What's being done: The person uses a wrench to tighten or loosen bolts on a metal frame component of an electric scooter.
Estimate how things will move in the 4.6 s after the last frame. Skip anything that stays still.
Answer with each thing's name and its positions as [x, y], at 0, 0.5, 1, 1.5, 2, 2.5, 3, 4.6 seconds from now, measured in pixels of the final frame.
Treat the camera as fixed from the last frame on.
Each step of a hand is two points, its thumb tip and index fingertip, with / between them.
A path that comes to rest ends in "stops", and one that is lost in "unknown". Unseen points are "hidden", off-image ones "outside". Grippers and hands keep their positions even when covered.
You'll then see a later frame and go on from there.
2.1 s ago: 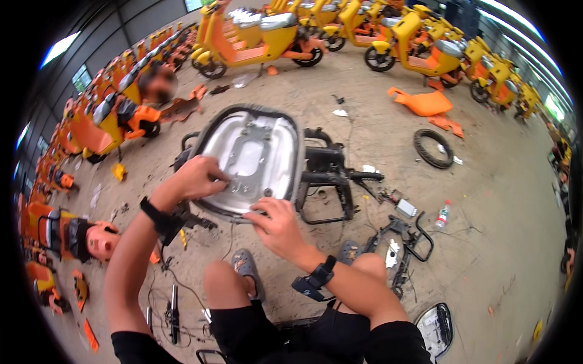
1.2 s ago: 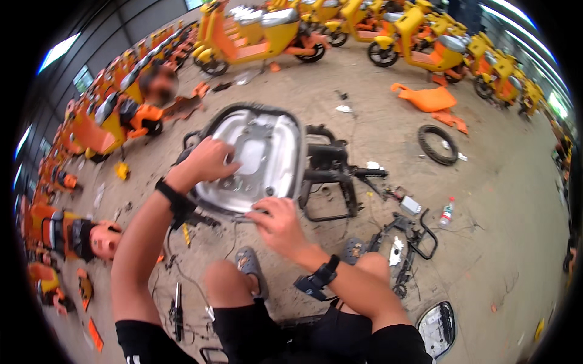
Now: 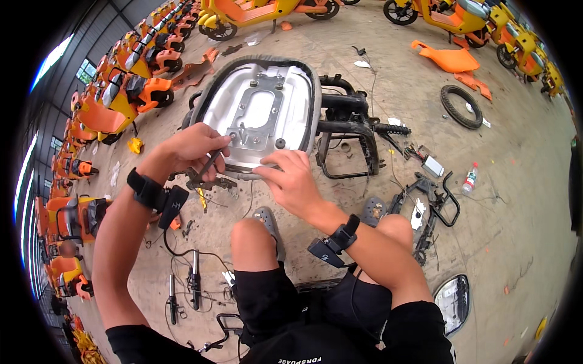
dark metal wrench: [215, 157] [214, 138] [211, 128] [217, 154] [222, 156] [218, 140] stops
left hand: [227, 137]/[221, 154] [226, 135]/[209, 140] [215, 132]/[210, 129] [228, 144]/[229, 157] [231, 144]/[229, 165] [224, 141]/[214, 153] [209, 146]/[208, 147] [221, 153]/[226, 136]
right hand: [268, 178]/[259, 172] [270, 178]/[262, 173] [269, 178]/[263, 172] [269, 179]/[263, 172] [271, 178]/[263, 171] [273, 178]/[267, 171] [273, 179]/[267, 173] [293, 150]/[300, 130]

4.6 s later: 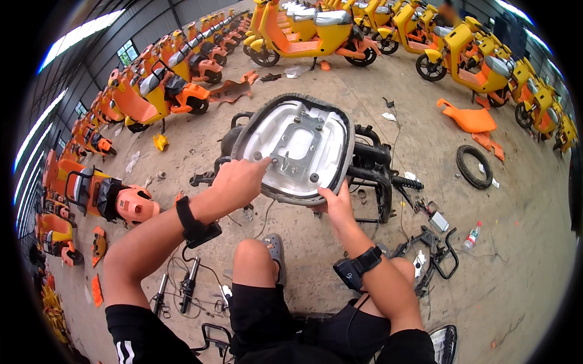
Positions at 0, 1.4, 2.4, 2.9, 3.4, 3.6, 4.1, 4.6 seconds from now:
left hand: [260, 173]/[267, 159] [253, 176]/[245, 142] [251, 173]/[242, 139] [255, 175]/[245, 148] [260, 172]/[243, 148] [259, 170]/[240, 145] [255, 170]/[249, 136] [252, 171]/[249, 133]
right hand: [321, 186]/[330, 169] [317, 187]/[310, 196] [308, 194]/[299, 183] [313, 192]/[303, 184] [319, 182]/[316, 174] stops

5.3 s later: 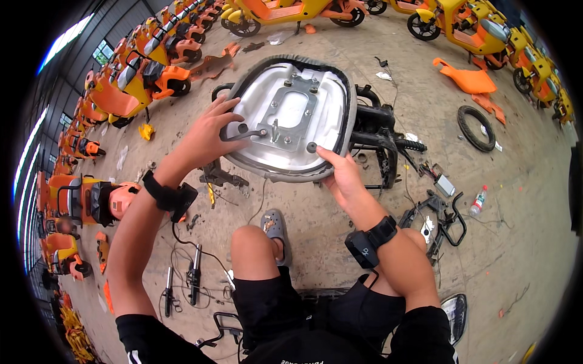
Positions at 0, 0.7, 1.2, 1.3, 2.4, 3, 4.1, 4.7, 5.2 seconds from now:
grey scooter seat with white underside and metal plate: [289, 116] [291, 117] [293, 116] [293, 116] [295, 113] [300, 109] [297, 111] [291, 113] [292, 111]
dark metal wrench: [241, 136] [243, 137] [249, 137] [249, 140] [245, 112] [263, 130] [258, 129] [245, 141] [248, 136]
left hand: [243, 144]/[240, 118] [249, 144]/[246, 125] [251, 150]/[249, 126] [255, 151]/[251, 127] [246, 116]/[246, 112] [260, 132]/[251, 134] [271, 130]/[242, 122] [241, 144]/[236, 130] [226, 146]/[224, 142]
right hand: [321, 147]/[321, 138] [311, 168]/[307, 152] [315, 170]/[308, 152] [318, 169]/[310, 151] [329, 156]/[316, 147] [317, 152]/[314, 152] [322, 164]/[313, 145] [324, 153]/[314, 149] [322, 148]/[309, 148]

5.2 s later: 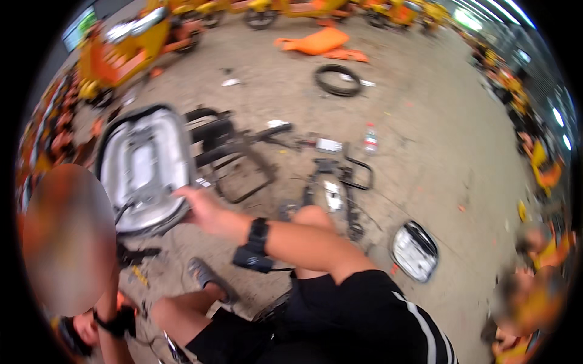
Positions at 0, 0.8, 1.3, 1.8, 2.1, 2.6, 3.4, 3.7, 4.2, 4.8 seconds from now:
dark metal wrench: [121, 213] [210, 260] [212, 261] [186, 243] [196, 239] [229, 228] [241, 234] [240, 228] [232, 234] [238, 232]
left hand: [110, 231]/[107, 228] [200, 269]/[209, 280] [209, 261]/[215, 267] [184, 246]/[189, 243] [194, 245]/[199, 242] [201, 261]/[198, 247] outside outside outside outside
right hand: [178, 188]/[170, 193] [206, 155]/[204, 155] [356, 109]/[344, 103] [475, 97]/[455, 80] [238, 189]/[228, 191] [225, 193]/[210, 208] [211, 198]/[205, 213] [224, 205]/[217, 221] [213, 214]/[209, 229] [222, 213]/[219, 227]

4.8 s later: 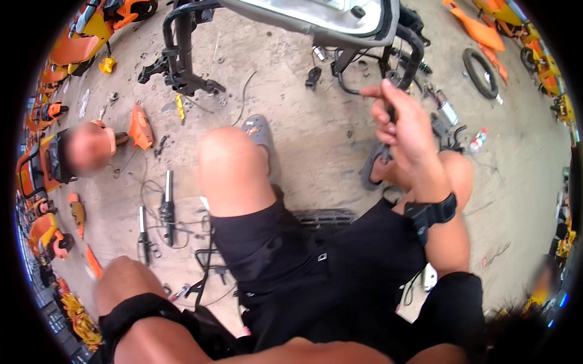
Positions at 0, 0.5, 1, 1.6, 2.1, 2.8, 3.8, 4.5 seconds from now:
grey scooter seat with white underside and metal plate: [319, 9] [319, 9] [319, 9] [319, 9] [319, 9] [319, 9] [319, 9] outside
dark metal wrench: [391, 114] [386, 116] [386, 110] [403, 110] [355, 127] [339, 120] [349, 123] outside
left hand: outside outside outside [421, 357]/[398, 360] [342, 134]/[338, 130] [339, 130]/[342, 138] [340, 132]/[349, 140] outside
right hand: [393, 80]/[368, 92] [380, 82]/[357, 93] [381, 81]/[356, 87] [397, 78]/[377, 82] [362, 92]/[345, 91] unknown

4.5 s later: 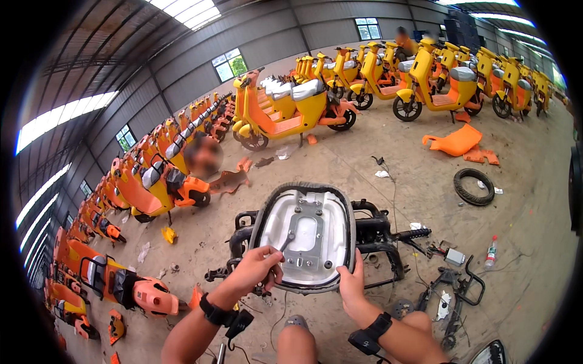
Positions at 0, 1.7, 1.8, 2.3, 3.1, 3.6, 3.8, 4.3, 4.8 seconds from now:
dark metal wrench: [277, 256] [282, 284] [284, 281] [286, 284] [279, 284] [282, 278] [281, 275] [276, 270] [277, 272]
left hand: [280, 257]/[283, 265] [292, 297]/[285, 291] [289, 304]/[278, 281] [289, 308]/[281, 281] [278, 306]/[275, 280] [284, 291]/[278, 280] [279, 290]/[277, 277] [267, 284]/[274, 270] [276, 282]/[276, 272]
right hand: [341, 268]/[355, 250] [331, 268]/[342, 252] [333, 266]/[345, 250] [316, 288]/[323, 274] [316, 291]/[309, 284] [316, 289]/[309, 282] [318, 289]/[312, 282] [320, 287]/[314, 279] [321, 285]/[315, 278]

